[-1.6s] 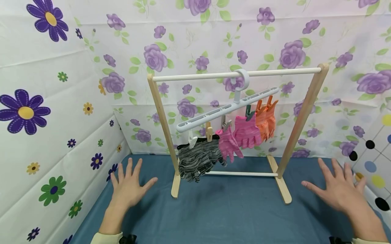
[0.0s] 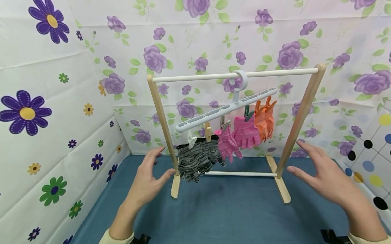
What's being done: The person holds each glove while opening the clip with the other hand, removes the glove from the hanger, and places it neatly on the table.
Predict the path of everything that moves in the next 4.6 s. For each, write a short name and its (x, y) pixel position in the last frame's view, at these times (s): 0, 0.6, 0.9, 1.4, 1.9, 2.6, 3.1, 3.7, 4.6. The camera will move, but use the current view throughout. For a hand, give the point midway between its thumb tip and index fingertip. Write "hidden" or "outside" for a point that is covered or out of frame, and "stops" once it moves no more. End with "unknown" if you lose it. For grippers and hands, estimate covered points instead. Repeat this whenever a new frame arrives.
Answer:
black and gray striped glove: (191, 161) (191, 161) (191, 161) (189, 157) (187, 153) (188, 157) (186, 156) (179, 155) (178, 156)
white clip: (192, 142) (192, 142) (192, 142) (192, 142) (192, 142) (178, 135) (177, 133) (169, 132) (166, 132)
pale blue plastic hanger: (235, 106) (235, 106) (235, 106) (235, 106) (235, 107) (236, 106) (236, 106) (229, 106) (225, 106)
left hand: (169, 157) (181, 153) (182, 152) (181, 150) (180, 144) (180, 144) (179, 143) (172, 140) (169, 142)
right hand: (287, 153) (269, 152) (259, 150) (233, 146) (202, 139) (184, 129) (180, 126) (172, 125) (169, 124)

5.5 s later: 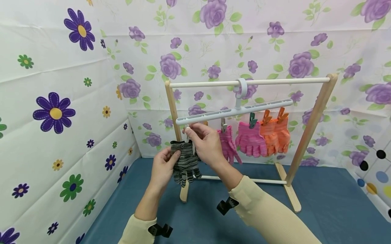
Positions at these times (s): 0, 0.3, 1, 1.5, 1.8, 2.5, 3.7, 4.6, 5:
black and gray striped glove: (185, 162) (180, 163) (175, 162) (175, 161) (173, 161) (166, 161) (157, 166) (155, 172) (156, 174)
white clip: (186, 133) (186, 131) (194, 129) stops
left hand: (179, 149) (174, 150) (168, 152) (164, 152) (161, 151) (154, 150) (146, 156) (146, 161) (148, 164)
right hand: (184, 128) (184, 128) (186, 128) (188, 131) (191, 135) (200, 145) (228, 165) (244, 177) (246, 181)

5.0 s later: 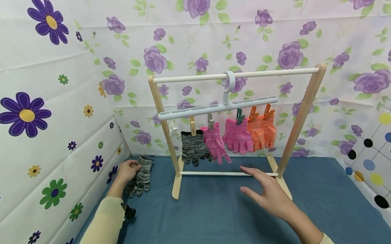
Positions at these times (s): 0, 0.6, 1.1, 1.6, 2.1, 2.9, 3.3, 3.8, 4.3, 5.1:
black and gray striped glove: (194, 147) (194, 147) (194, 147) (194, 147) (194, 147) (194, 147) (194, 147) (194, 147) (197, 152) (196, 158)
left hand: (138, 163) (138, 164) (138, 160) (142, 152) (150, 150) (173, 152) (181, 148) (189, 146) (192, 148) (191, 150)
right hand: (236, 176) (237, 177) (239, 174) (242, 168) (242, 164) (238, 155) (232, 150) (220, 146) (207, 143) (192, 129)

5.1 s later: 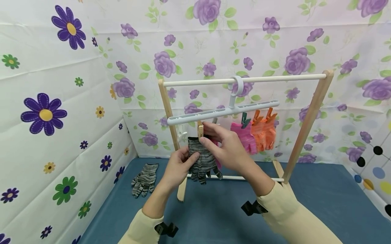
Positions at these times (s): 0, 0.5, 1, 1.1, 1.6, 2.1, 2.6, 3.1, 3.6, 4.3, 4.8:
black and gray striped glove: (203, 159) (203, 161) (202, 161) (202, 161) (201, 163) (196, 165) (191, 167) (186, 166) (180, 164) (170, 164) (163, 164)
tan clip: (201, 131) (201, 134) (201, 134) (201, 134) (201, 134) (201, 134) (200, 132) (198, 124) stops
left hand: (198, 152) (198, 155) (196, 157) (195, 158) (192, 160) (188, 163) (184, 163) (180, 163) (170, 163) (165, 159) (159, 157)
right hand: (199, 131) (198, 127) (197, 127) (197, 127) (198, 127) (198, 128) (197, 126) (200, 127) (205, 133) (215, 146) (224, 156)

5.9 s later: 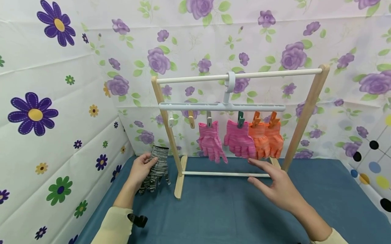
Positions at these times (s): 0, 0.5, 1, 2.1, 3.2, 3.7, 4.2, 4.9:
black and gray striped glove: (159, 166) (163, 170) (166, 173) (166, 177) (162, 177) stops
left hand: (154, 155) (159, 158) (162, 162) (162, 165) (157, 155) (165, 152) (181, 150) (197, 143)
right hand: (244, 168) (251, 174) (253, 177) (256, 177) (263, 168) (263, 162) (261, 156) (253, 149)

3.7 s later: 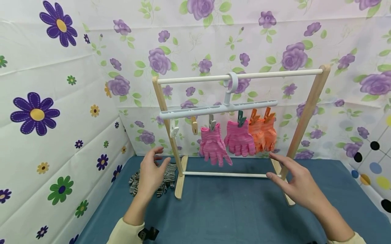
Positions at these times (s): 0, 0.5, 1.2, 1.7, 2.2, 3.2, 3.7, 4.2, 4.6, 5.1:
pink glove: (214, 144) (214, 144) (214, 144) (216, 145) (216, 146) (218, 152) (218, 154) (218, 154) (216, 153) (214, 153)
left hand: (165, 152) (181, 150) (198, 143) (207, 140) (213, 140) (214, 142) stops
right hand: (264, 162) (262, 157) (253, 150) (244, 143) (230, 134) (213, 124) (212, 122) (211, 123) stops

